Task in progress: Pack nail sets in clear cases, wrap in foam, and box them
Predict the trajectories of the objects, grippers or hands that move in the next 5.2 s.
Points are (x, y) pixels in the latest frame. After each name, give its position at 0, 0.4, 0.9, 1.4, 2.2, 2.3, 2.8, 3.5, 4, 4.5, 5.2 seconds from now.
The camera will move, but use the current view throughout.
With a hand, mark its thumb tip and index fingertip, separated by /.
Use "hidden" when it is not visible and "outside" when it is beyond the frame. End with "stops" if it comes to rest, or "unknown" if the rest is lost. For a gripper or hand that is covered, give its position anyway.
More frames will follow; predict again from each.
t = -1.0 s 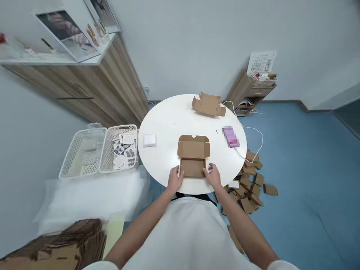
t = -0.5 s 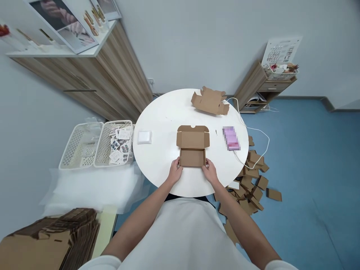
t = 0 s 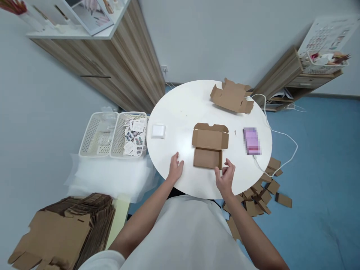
brown cardboard mailer box: (209, 149) (209, 149) (209, 149) (209, 149) (209, 149) (209, 148) (210, 157) (209, 164) (208, 165) (208, 164) (208, 158)
white foam-wrapped packet: (158, 131) (158, 131) (162, 134) (203, 151) (207, 158) (207, 158) (207, 158) hidden hidden hidden hidden
left hand: (182, 162)/(178, 153) (156, 134)/(150, 129) (157, 138)/(157, 133) (196, 156)/(197, 148) (194, 146)/(190, 140) (192, 142)/(192, 137) (189, 159)/(196, 152) (195, 163)/(194, 158) (194, 169)/(191, 160) (195, 166)/(194, 159) (194, 156)/(195, 150)
right hand: (216, 168)/(225, 159) (168, 135)/(171, 132) (167, 138)/(168, 135) (209, 158)/(211, 152) (228, 148)/(229, 144) (229, 142)/(226, 141) (228, 164)/(223, 149) (235, 165)/(225, 163) (222, 175)/(224, 166) (225, 169)/(221, 164) (224, 157)/(220, 150)

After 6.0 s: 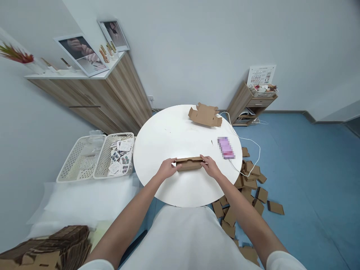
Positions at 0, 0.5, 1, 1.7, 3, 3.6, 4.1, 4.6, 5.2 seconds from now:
brown cardboard mailer box: (190, 164) (188, 165) (192, 168) (193, 175) (276, 225) hidden hidden hidden hidden
left hand: (180, 165)/(179, 160) (180, 166)/(178, 162) (182, 174)/(180, 171) (184, 182)/(181, 171) (262, 209)/(257, 199) (177, 195)/(176, 187) (117, 203)/(118, 195) (111, 169)/(110, 161) (116, 162)/(115, 154)
right hand: (202, 163)/(200, 156) (201, 163)/(200, 158) (204, 171)/(204, 170) (203, 181)/(206, 173) (278, 228)/(282, 225) (200, 190)/(198, 186) (132, 195)/(131, 193) (117, 162)/(119, 158) (116, 162)/(120, 157)

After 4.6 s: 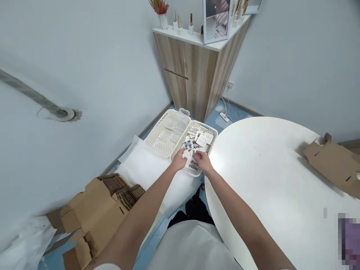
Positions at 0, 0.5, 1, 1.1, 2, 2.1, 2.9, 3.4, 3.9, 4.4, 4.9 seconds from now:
card of dark blue press-on nails: (189, 145) (190, 145) (191, 150) (190, 151) (239, 218) (249, 227) (228, 200) (221, 189) (222, 182) stops
left hand: (185, 159)/(186, 149) (187, 150)/(189, 140) (188, 154)/(189, 147) (187, 155)/(188, 147) (229, 223)/(231, 202) (239, 232)/(241, 208) (220, 203)/(222, 190) (214, 194)/(216, 182) (214, 188)/(217, 176) (210, 193)/(210, 180) (183, 206)/(183, 195)
right hand: (194, 157)/(195, 151) (189, 151)/(192, 146) (192, 153)/(196, 145) (193, 154)/(197, 146) (243, 235)/(252, 212) (253, 243)/(261, 220) (233, 211)/(235, 194) (222, 201)/(228, 187) (221, 193)/(230, 182) (222, 197)/(230, 186) (220, 210)/(227, 199)

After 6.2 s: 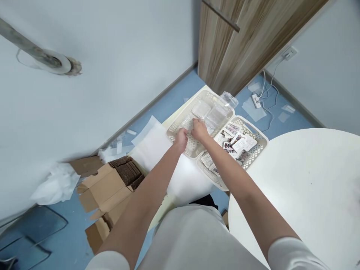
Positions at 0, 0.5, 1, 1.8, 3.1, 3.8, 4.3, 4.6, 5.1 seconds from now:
clear hinged plastic case: (189, 124) (188, 128) (205, 201) outside outside outside outside outside (303, 268)
left hand: (186, 131)/(185, 134) (183, 134)/(184, 135) (197, 198)/(193, 179) outside outside outside outside outside/(294, 262) (277, 262)/(282, 242)
right hand: (193, 131)/(191, 121) (193, 134)/(193, 126) (210, 212)/(220, 194) outside outside outside outside outside (294, 269)/(296, 256)

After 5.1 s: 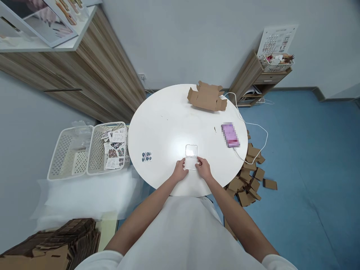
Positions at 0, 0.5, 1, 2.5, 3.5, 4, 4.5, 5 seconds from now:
card of dark blue press-on nails: (147, 157) (147, 157) (146, 156) (187, 161) (192, 161) (192, 161) (195, 163) (195, 160)
left hand: (188, 171)/(185, 159) (189, 172)/(187, 160) (148, 166)/(148, 157) (181, 167)/(183, 153) (188, 168)/(187, 158) (188, 163)/(188, 159) (189, 163)/(190, 160) (187, 160)/(190, 158)
right hand: (198, 165)/(197, 158) (199, 165)/(198, 158) (170, 166)/(167, 157) (190, 167)/(191, 154) (198, 166)/(198, 155) (198, 161)/(198, 155) (202, 151)/(198, 149) (203, 156)/(199, 151)

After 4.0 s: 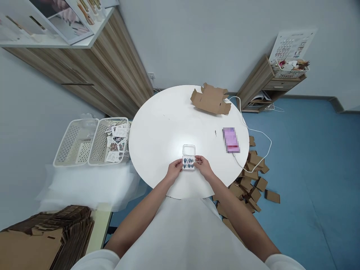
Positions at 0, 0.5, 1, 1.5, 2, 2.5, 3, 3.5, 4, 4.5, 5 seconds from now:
card of dark blue press-on nails: (188, 163) (191, 165) (191, 162) (189, 161) (174, 157) (144, 148) (139, 145) stops
clear hinged plastic case: (188, 159) (192, 159) (191, 162) (189, 160) (174, 156) (144, 147) (139, 144) stops
left hand: (184, 164)/(185, 160) (185, 165)/(186, 161) (183, 161)/(187, 159) (185, 165)/(183, 158) (169, 161)/(168, 155) (142, 154)/(140, 146) (140, 152)/(135, 145) (137, 159)/(131, 151) (130, 181)/(126, 176) (97, 195)/(94, 189) (95, 193)/(96, 189)
right hand: (195, 163)/(195, 157) (199, 154)/(196, 151) (199, 159)/(196, 153) (194, 164)/(197, 157) (178, 159)/(181, 154) (144, 151)/(151, 145) (138, 149)/(144, 142) (143, 153)/(151, 145) (145, 169)/(147, 163) (103, 192)/(103, 182) (98, 196)/(91, 192)

